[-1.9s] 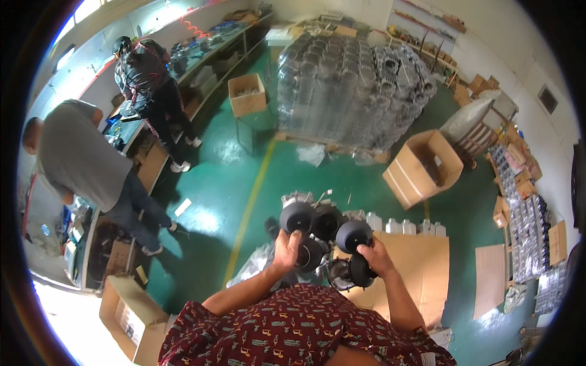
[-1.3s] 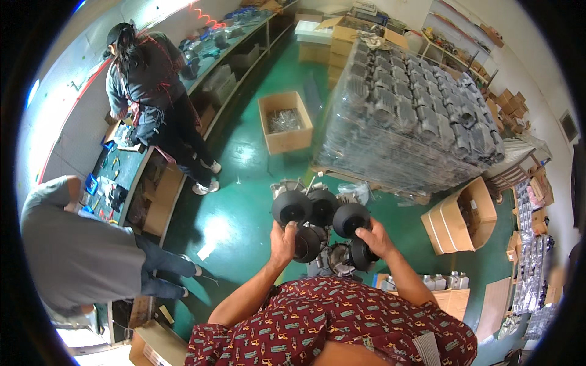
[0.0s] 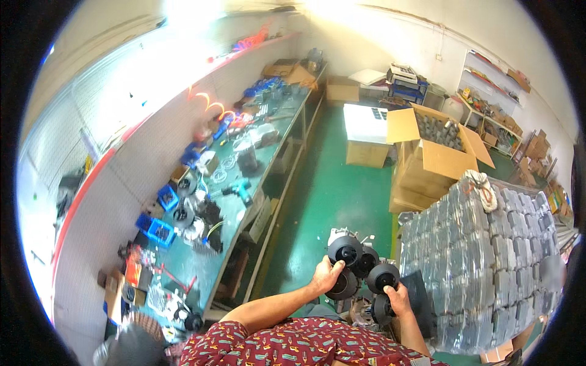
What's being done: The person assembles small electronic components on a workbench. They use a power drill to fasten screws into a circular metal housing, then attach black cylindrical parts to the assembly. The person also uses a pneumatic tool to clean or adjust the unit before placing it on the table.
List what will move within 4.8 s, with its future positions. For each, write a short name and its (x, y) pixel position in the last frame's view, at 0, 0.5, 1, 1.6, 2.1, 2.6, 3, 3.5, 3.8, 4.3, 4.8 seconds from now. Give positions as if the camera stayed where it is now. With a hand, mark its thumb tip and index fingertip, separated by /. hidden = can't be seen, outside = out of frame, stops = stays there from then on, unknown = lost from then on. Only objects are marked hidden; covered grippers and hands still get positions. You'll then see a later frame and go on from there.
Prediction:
bunch of three black fan rotor assemblies: (350, 264) (318, 162) (325, 126) (322, 99) (351, 110) (364, 116) (361, 118) (372, 122) stops
black fan rotor assembly: (383, 278) (351, 180) (351, 140) (339, 110) (364, 118) (376, 127) (378, 133) (381, 124) stops
black fan rotor assembly: (375, 309) (351, 208) (349, 159) (339, 122) (363, 127) (376, 136) (377, 141) (377, 131) (357, 114) (305, 103) (257, 117)
left hand: (342, 261)/(332, 263) (314, 167)/(311, 170) (322, 129)/(317, 136) (317, 107)/(317, 110) (347, 114)/(345, 117) (359, 118)/(355, 124) (354, 119)/(353, 126) (344, 117)/(343, 122) (351, 106)/(347, 111) (304, 102)/(295, 104) (255, 111)/(248, 119)
right hand: (386, 287)/(384, 281) (354, 186)/(355, 189) (351, 142)/(352, 144) (340, 111)/(340, 113) (364, 119)/(365, 123) (377, 127)/(377, 132) (378, 131)/(383, 139) (380, 122)/(381, 129) (362, 108)/(361, 114) (297, 92)/(298, 95) (271, 121)/(270, 124)

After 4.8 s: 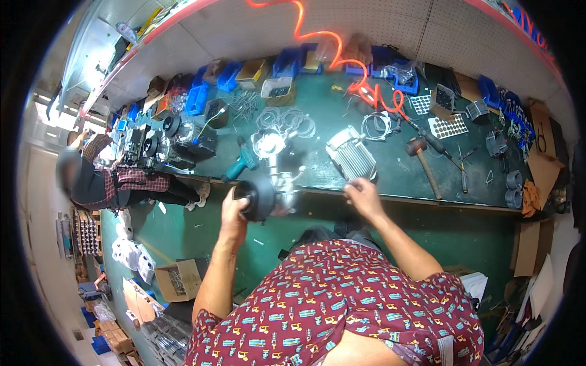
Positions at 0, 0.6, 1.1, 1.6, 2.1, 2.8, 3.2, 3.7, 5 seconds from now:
black fan rotor assembly: (264, 198) (219, 179) (235, 153) (243, 140) (250, 139) (253, 128) stops
thin translucent sealing ring: hidden hidden hidden hidden (378, 134) (281, 135) (261, 139) (268, 145) (277, 148)
left hand: (246, 200)/(252, 185) (207, 180)/(210, 171) (224, 152)/(226, 148) (235, 137)/(235, 137) (245, 130)/(241, 133) (245, 132)/(254, 137) (251, 149)/(255, 151) (249, 152)/(257, 156) (262, 155)/(262, 153)
right hand: (346, 186)/(346, 186) (296, 151)/(308, 138) (302, 143)/(310, 129) (386, 149)/(386, 157) (387, 146)/(387, 149) (297, 146)/(299, 141) (275, 160)/(276, 154) (281, 154)/(286, 148) (281, 167)/(287, 166)

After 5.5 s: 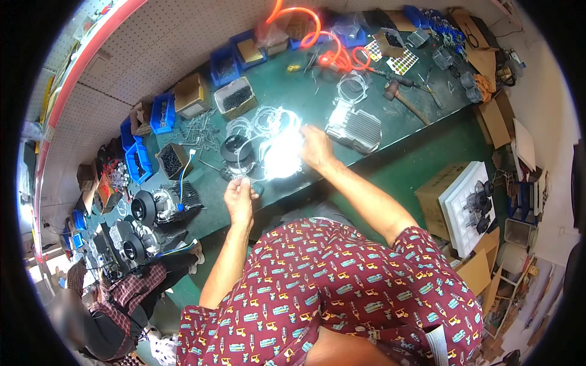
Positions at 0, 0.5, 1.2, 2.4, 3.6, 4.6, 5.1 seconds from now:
thin translucent sealing ring: (259, 157) (260, 159) (256, 158) (246, 162) (237, 158) (269, 145) hidden
left hand: (246, 178)/(245, 179) (247, 180)/(247, 181) (245, 178)/(246, 180) (241, 183)/(242, 184) (232, 179)/(233, 179) (254, 152)/(254, 152) (257, 151)/(256, 150)

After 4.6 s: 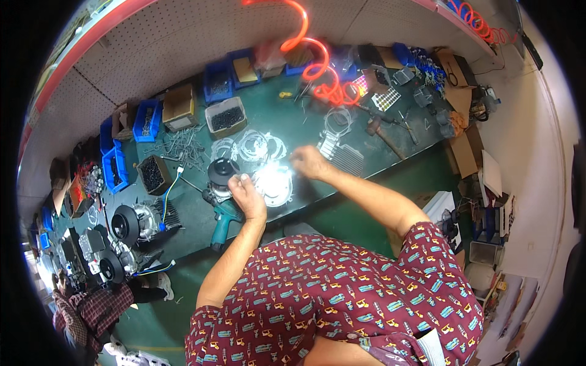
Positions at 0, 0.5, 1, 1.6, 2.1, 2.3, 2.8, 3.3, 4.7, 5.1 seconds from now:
thin translucent sealing ring: (256, 170) hidden hidden hidden (206, 201) (205, 207) (199, 214) hidden hidden hidden
left hand: (242, 176)/(241, 176) (244, 175)/(243, 174) (246, 169)/(244, 169) (239, 173)/(239, 174) (218, 202)/(221, 202) (216, 210)/(219, 210) (213, 224)/(211, 222) (228, 224)/(224, 218) (320, 167)/(315, 149) (364, 163)/(358, 149)
right hand: (293, 164)/(291, 162) (290, 172)/(295, 169) (284, 168)/(286, 164) (294, 163)/(299, 161) (300, 161)/(305, 160) (298, 161)/(305, 161) (295, 166)/(299, 162) (281, 177)/(282, 177) (404, 135)/(405, 135) (418, 114)/(420, 113)

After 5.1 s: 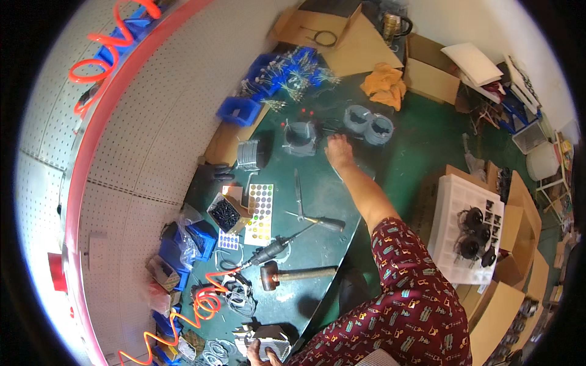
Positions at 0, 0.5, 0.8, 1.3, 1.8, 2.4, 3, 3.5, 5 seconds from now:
black-handled scissors: (337, 132) (334, 104) (295, 164) outside outside outside outside outside outside
left hand: (269, 351)/(255, 343) (277, 331)/(269, 323) (280, 307)/(270, 294) outside outside outside outside outside outside
right hand: (329, 148)/(332, 142) (335, 115)/(338, 114) (306, 188)/(305, 184) outside outside outside/(225, 364) outside/(226, 365) outside/(226, 365) outside

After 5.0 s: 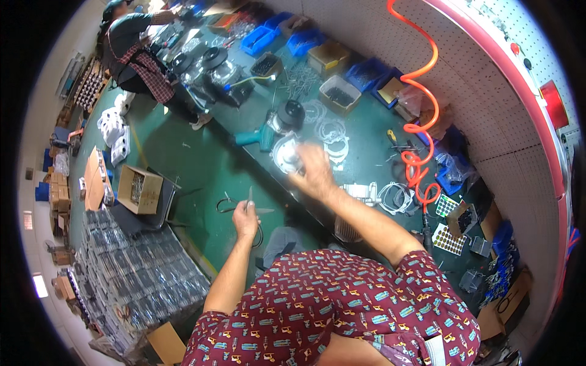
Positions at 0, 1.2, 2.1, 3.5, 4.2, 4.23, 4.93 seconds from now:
finned metal housing with round opening: (290, 156) (259, 158) (307, 166) (313, 173) (310, 162) stops
thin translucent sealing ring: hidden hidden hidden (256, 121) (279, 130) (281, 134) (309, 163)
black-handled scissors: (247, 211) (210, 183) (301, 122) (373, 134) stops
left hand: (252, 200)/(253, 203) (220, 173)/(221, 177) (318, 107)/(321, 112) (253, 134)/(251, 131) (252, 126)/(253, 124) (259, 133)/(260, 130) (288, 156)/(289, 155)
right hand: (293, 171)/(300, 147) (304, 159)/(295, 161) (312, 175)/(321, 161) (328, 184)/(348, 180) (333, 179)/(334, 178) (329, 178)/(326, 176) (317, 190)/(323, 187)

